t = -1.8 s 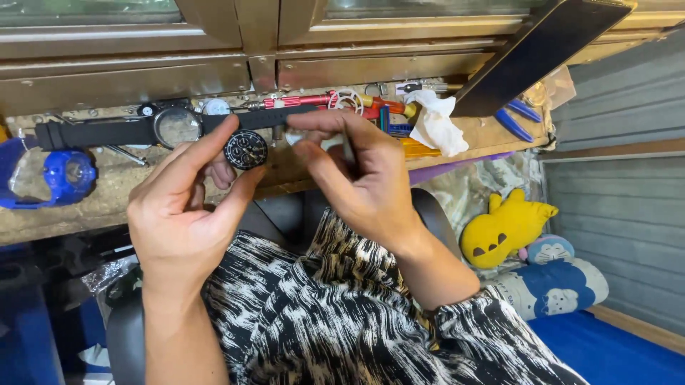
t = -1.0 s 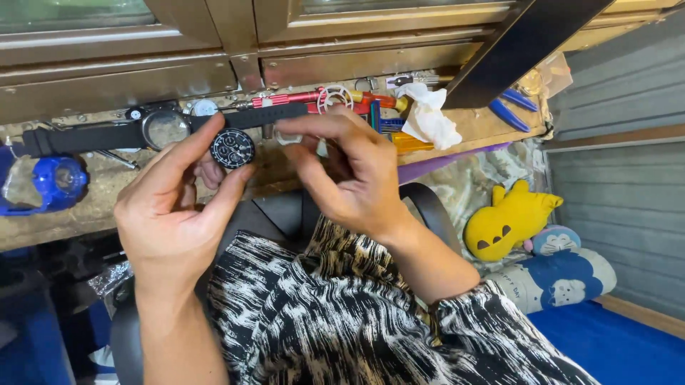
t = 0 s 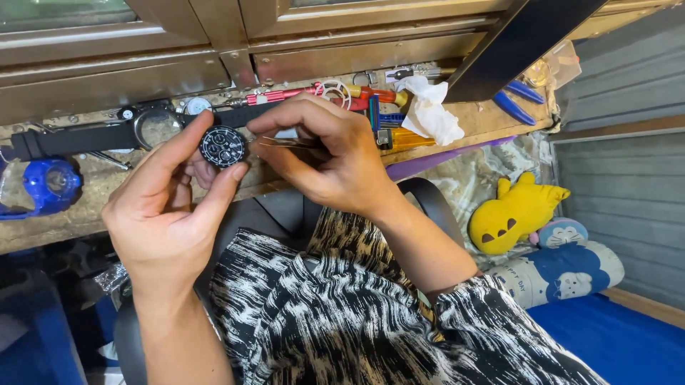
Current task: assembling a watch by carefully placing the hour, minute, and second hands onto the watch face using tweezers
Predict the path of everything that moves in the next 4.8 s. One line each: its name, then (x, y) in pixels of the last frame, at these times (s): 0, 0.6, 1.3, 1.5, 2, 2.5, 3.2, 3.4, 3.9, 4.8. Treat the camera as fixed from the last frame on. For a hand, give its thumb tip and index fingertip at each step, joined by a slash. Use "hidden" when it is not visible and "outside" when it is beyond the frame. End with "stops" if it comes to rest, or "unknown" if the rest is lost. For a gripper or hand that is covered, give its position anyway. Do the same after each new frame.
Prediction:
right hand: (257, 146)/(256, 128) (256, 154)/(252, 129) (256, 153)/(254, 136) (261, 148)/(258, 127) (256, 152)/(254, 136) (257, 149)/(261, 142) (260, 148)/(259, 130) (257, 148)/(261, 141) (257, 151)/(259, 138) (258, 152)/(256, 136)

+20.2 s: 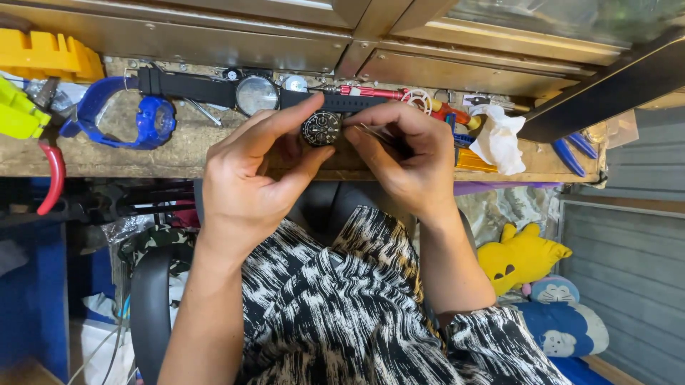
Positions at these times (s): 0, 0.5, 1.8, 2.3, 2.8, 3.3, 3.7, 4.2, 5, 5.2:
black round watch dial: (321, 128) (322, 127) (276, 150) (279, 153) (281, 153) (285, 151) (288, 151) (294, 151) stops
metal tweezers: (378, 136) (377, 136) (384, 125) (347, 125) (330, 175) (423, 140) (532, 131) hidden hidden hidden
left hand: (327, 147)/(319, 98) (328, 147)/(317, 98) (295, 161)/(265, 131) (307, 169)/(267, 137) (296, 169)/(277, 131) (293, 167)/(285, 141) (295, 163)/(290, 145) (303, 165)/(296, 134) stops
right hand: (351, 130)/(350, 123) (347, 134)/(352, 123) (372, 125)/(368, 105) (349, 130)/(341, 111) (319, 179)/(312, 161) (411, 135)/(422, 127) (526, 131)/(512, 130) (589, 162)/(576, 139) (586, 166)/(571, 139) (595, 150)/(616, 110)

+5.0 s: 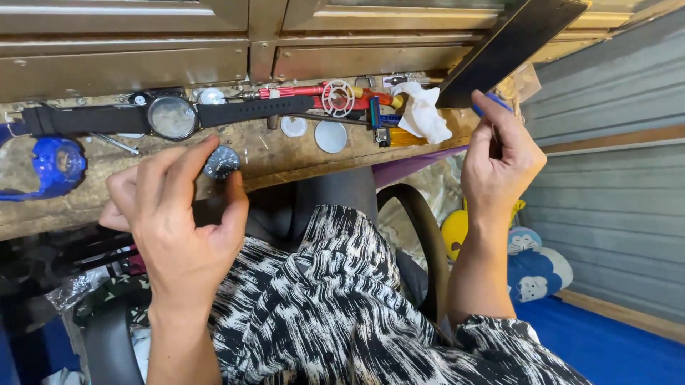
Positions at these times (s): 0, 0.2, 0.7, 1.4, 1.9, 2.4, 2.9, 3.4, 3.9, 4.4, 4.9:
black round watch dial: (222, 163) (221, 162) (220, 162) (220, 163) (220, 163) (223, 161) (223, 161) (218, 160) (210, 163) stops
metal tweezers: hidden hidden (442, 128) (415, 119) (398, 113) (409, 102) (423, 134) (384, 188) (334, 174) (306, 166) (314, 164)
orange and yellow screwdriver: (377, 97) (377, 97) (377, 97) (377, 97) (377, 97) (379, 94) (404, 126) (361, 171) (319, 165) (296, 159) (299, 155)
right hand: (493, 120)/(475, 99) (499, 105)/(504, 66) (421, 110)/(412, 99) (494, 95)/(553, 43) (398, 124)/(381, 91) (394, 103)/(401, 92) (439, 126)/(440, 115) (374, 185)/(376, 161) (305, 173)/(294, 156) (282, 161)/(269, 150) (290, 159)/(275, 147)

